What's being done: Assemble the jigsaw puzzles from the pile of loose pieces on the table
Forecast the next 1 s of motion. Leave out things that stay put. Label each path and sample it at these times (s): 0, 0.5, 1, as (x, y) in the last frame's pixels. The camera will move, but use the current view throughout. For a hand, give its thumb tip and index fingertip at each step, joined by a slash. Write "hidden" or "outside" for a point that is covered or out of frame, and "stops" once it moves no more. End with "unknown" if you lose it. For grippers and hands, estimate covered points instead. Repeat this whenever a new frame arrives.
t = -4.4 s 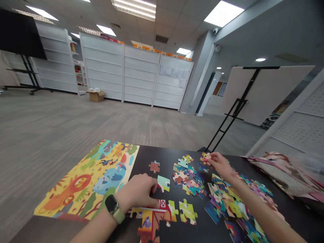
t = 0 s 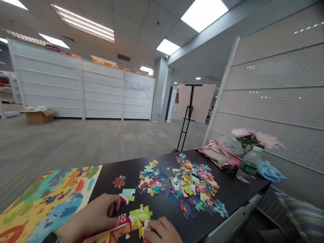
left hand: (114, 220)/(115, 213) (111, 222)/(114, 213) outside/(141, 228)

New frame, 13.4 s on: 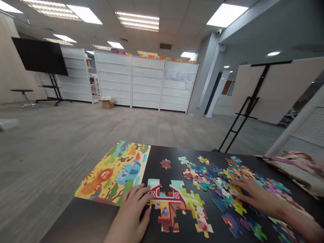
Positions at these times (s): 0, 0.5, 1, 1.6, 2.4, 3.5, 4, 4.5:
green puzzle piece with white fence: (194, 201) (194, 201) (194, 201) (194, 201) (194, 201) (196, 200) (195, 188) (193, 187)
partly assembled red barn puzzle: (169, 206) (169, 206) (169, 206) (169, 206) (169, 206) (166, 208) (171, 191) (169, 190)
yellow-green puzzle piece with purple detail: hidden (238, 191) (215, 196) (157, 212) (155, 218) (154, 224) hidden hidden
left hand: (146, 206)/(157, 196) (148, 209)/(156, 198) (150, 208)/(157, 202) (150, 210)/(155, 201) (152, 231)/(160, 213) (146, 237)/(163, 216) unknown
right hand: (235, 193)/(230, 186) (242, 200)/(232, 187) (214, 189)/(210, 180) (170, 204)/(167, 205) (175, 208)/(170, 206) (182, 233)/(173, 220) (184, 210)/(174, 203) (191, 214)/(183, 206)

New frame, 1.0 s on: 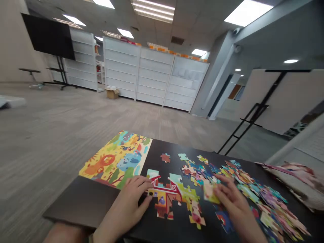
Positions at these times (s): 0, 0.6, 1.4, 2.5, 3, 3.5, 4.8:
green puzzle piece with white fence: (190, 194) (190, 194) (190, 194) (191, 194) (191, 183) stops
partly assembled red barn puzzle: (165, 197) (165, 197) (165, 197) (162, 198) (167, 182) stops
yellow-green puzzle piece with purple detail: (211, 192) (155, 200) (152, 205) (151, 210) hidden hidden (166, 208)
left hand: (148, 196)/(155, 191) (148, 198)/(154, 190) (148, 216)/(157, 201) (142, 220)/(160, 204) unknown
right hand: (212, 185)/(208, 177) (168, 194)/(165, 195) (172, 198)/(167, 196) (176, 221)/(168, 209) (180, 201)/(171, 194) (186, 205)/(179, 197) (177, 215)/(172, 209)

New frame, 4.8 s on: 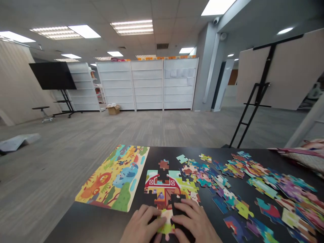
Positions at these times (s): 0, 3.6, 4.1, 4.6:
yellow-green puzzle piece with purple detail: (166, 222) hidden hidden (144, 213)
pale blue and green puzzle piece: hidden (274, 191) (257, 181) (203, 172)
right hand: (178, 229)/(172, 223) (280, 194)/(274, 185) (265, 182)/(262, 181) (207, 171)/(207, 169)

